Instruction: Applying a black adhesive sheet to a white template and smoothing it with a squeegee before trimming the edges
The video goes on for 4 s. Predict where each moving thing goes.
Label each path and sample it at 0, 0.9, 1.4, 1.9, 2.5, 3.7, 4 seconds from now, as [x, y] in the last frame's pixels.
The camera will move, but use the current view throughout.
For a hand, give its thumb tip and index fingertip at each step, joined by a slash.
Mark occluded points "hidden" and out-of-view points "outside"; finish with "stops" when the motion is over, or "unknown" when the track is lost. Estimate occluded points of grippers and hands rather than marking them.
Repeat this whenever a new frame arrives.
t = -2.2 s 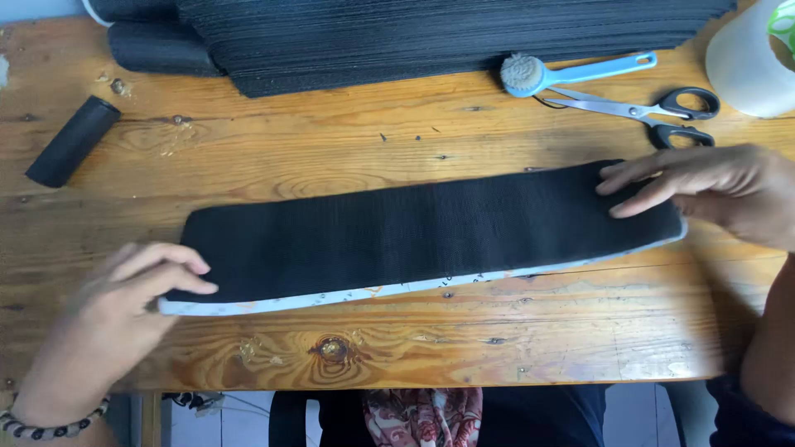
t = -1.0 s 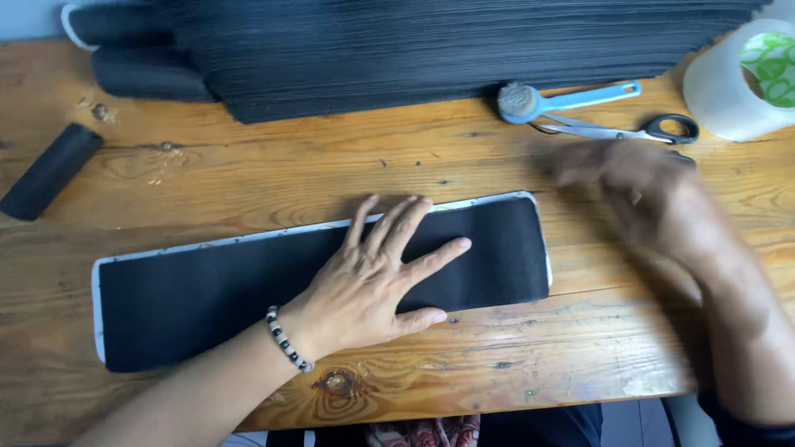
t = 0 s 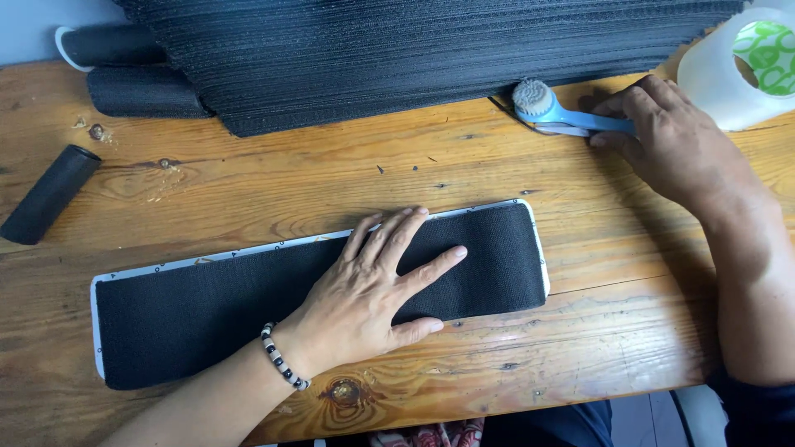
light blue brush: [569, 117] [618, 102] [620, 124] [622, 136] [458, 163] [559, 108] [569, 83]
right hand: [597, 142]/[604, 112] [657, 110]/[654, 90] [655, 114]/[650, 104] [652, 131]/[638, 127] [485, 164]/[472, 152] [606, 106]/[594, 101] [602, 91]/[596, 74]

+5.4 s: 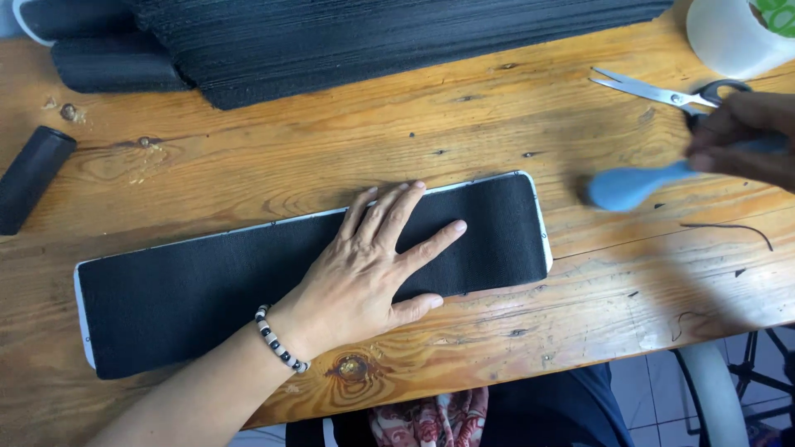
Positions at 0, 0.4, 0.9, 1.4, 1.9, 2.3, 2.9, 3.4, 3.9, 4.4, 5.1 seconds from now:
black textured sheet: [301, 267] [301, 266] [300, 267] [326, 232] [327, 220] [322, 222] [332, 216] [332, 215] [326, 220] [331, 216] [315, 221]
white printed template card: [304, 217] [304, 217] [304, 217] [119, 274] [145, 256] stops
light blue brush: hidden hidden hidden [587, 56] [640, 61] [616, 92] [633, 61] [618, 71] [602, 166] [636, 107] [742, 57]
left hand: [439, 302]/[464, 226] [439, 303]/[463, 228] [441, 299]/[464, 227] [461, 261]/[456, 190] [470, 247]/[477, 169] [462, 247]/[480, 172] [470, 243]/[493, 176] [474, 242]/[490, 174] [470, 244]/[486, 175] [473, 241]/[480, 169] [469, 237]/[502, 188]

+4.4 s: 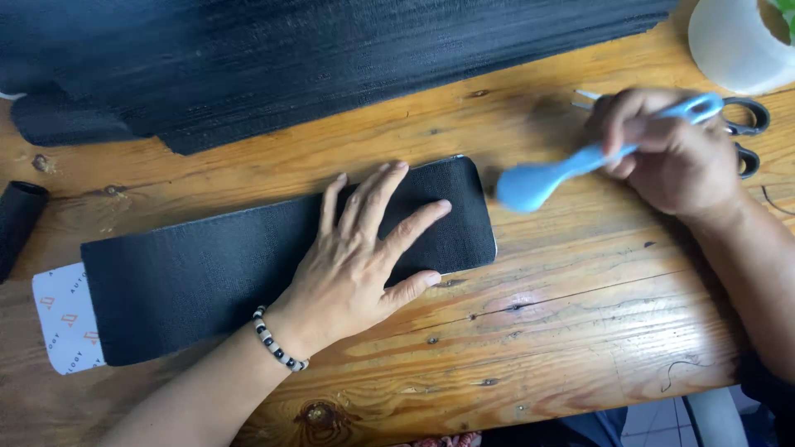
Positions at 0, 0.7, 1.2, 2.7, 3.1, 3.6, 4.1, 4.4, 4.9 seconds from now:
black textured sheet: [283, 258] [262, 267] [376, 219] [445, 348] [446, 361] [436, 352] [429, 346] [430, 349] [419, 348]
light blue brush: [584, 160] [636, 175] [636, 175] [636, 175] [636, 175] [583, 103] [531, 128] stops
black-handled scissors: [739, 132] [739, 132] [739, 132] [739, 132] [739, 132] [739, 132] [694, 103] [681, 99] [757, 102]
left hand: [437, 276]/[442, 201] [436, 269]/[453, 234] [392, 261]/[358, 202] [399, 218]/[398, 190] [403, 213]/[413, 196] [379, 210]/[390, 182] [375, 208]/[385, 181] [368, 212]/[382, 189] [350, 221]/[364, 189]
right hand: [626, 134]/[612, 153] [534, 218]/[502, 170] [505, 184]/[525, 103] [441, 205]/[448, 186] [446, 200]/[435, 183] [629, 122]/[649, 75] [715, 126]/[722, 97] [694, 135]/[739, 96] [749, 128]/[733, 101]

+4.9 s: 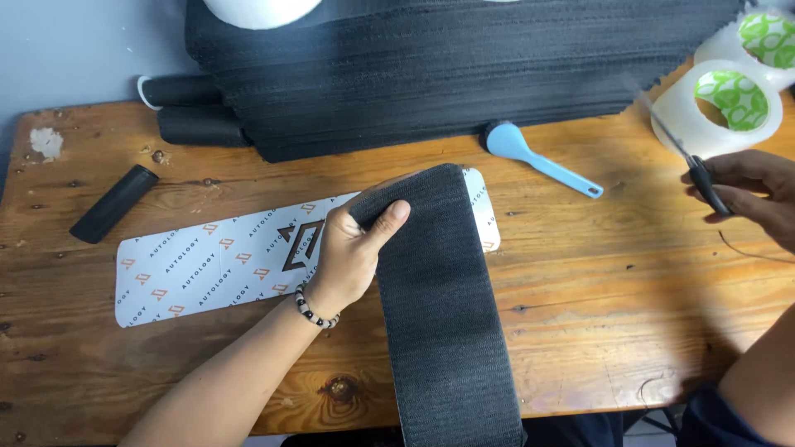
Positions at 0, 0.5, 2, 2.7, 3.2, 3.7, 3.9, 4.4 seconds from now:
black textured sheet: [445, 317] [447, 327] [447, 330] stops
black-handled scissors: [691, 161] [513, 220] stops
left hand: [406, 209]/[416, 192] [411, 219]/[422, 195] [418, 226]/[433, 204] stops
right hand: [704, 195]/[690, 176] [518, 286]/[532, 243] [511, 300]/[538, 242] [512, 294]/[542, 239] stops

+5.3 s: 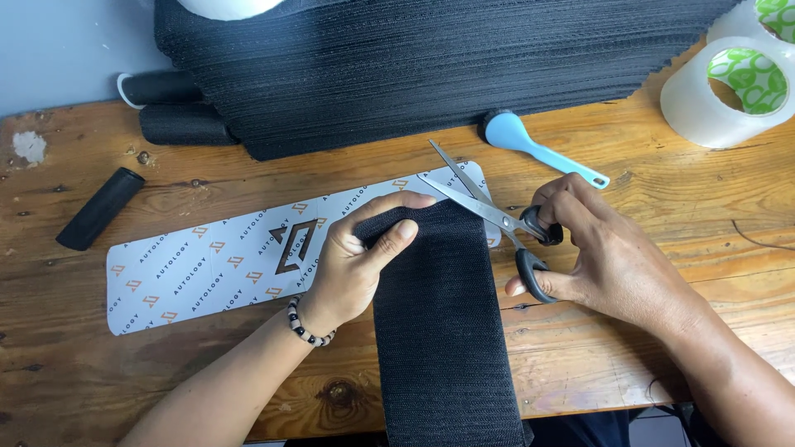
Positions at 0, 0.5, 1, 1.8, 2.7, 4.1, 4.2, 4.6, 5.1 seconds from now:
black textured sheet: [441, 338] [442, 341] [443, 340] [451, 336] [504, 361] [446, 334] [449, 332] stops
black-handled scissors: [508, 222] [508, 225] [534, 215] [508, 172] [453, 232] [480, 243] stops
left hand: [413, 225]/[428, 204] [412, 225]/[429, 202] [414, 226]/[429, 200] [418, 230]/[440, 192] [419, 230]/[433, 235] [402, 239]/[413, 237] [397, 237]/[405, 243] [408, 240]/[407, 241] [412, 240]/[416, 232]
right hand: [512, 293]/[547, 236] [508, 296]/[538, 230] [523, 270]/[549, 236] [477, 219]/[494, 190] [435, 261]/[437, 231] [504, 300]/[511, 251] stops

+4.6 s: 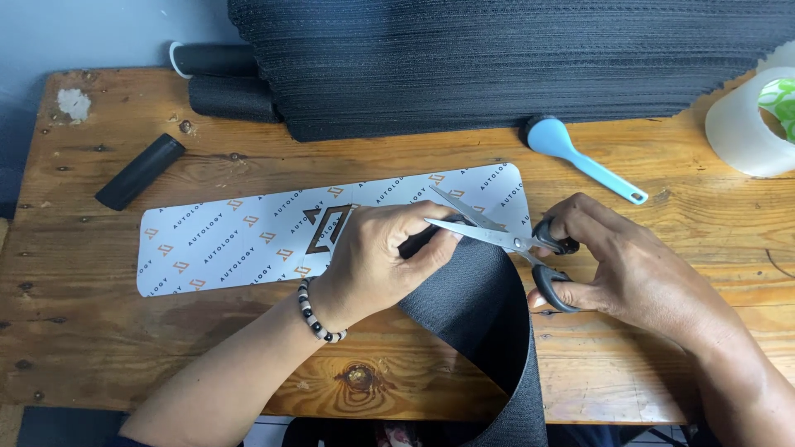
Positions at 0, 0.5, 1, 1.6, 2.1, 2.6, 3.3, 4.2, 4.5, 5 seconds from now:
black textured sheet: [489, 325] [489, 325] [486, 328] [481, 324] [481, 328] [479, 326] [492, 314] [515, 339] [513, 325] [686, 278]
black-handled scissors: [518, 242] [516, 242] [512, 244] [509, 241] [510, 243] [510, 243] [608, 168] [677, 171] stops
left hand: [453, 232]/[450, 233] [457, 233]/[460, 225] [460, 235]/[455, 238] [460, 235]/[453, 244] [460, 237]/[460, 237] [460, 235]/[463, 232] [462, 227]/[471, 222] [446, 215]/[448, 221] [472, 245]/[472, 157] [499, 431]/[454, 409]
right hand: [534, 300]/[549, 254] [530, 299]/[545, 253] [532, 287]/[544, 256] [526, 288]/[539, 253] [523, 291]/[547, 257] [525, 290]/[554, 260] [635, 211]/[657, 172] [645, 206]/[598, 189] [553, 241]/[550, 191] unknown

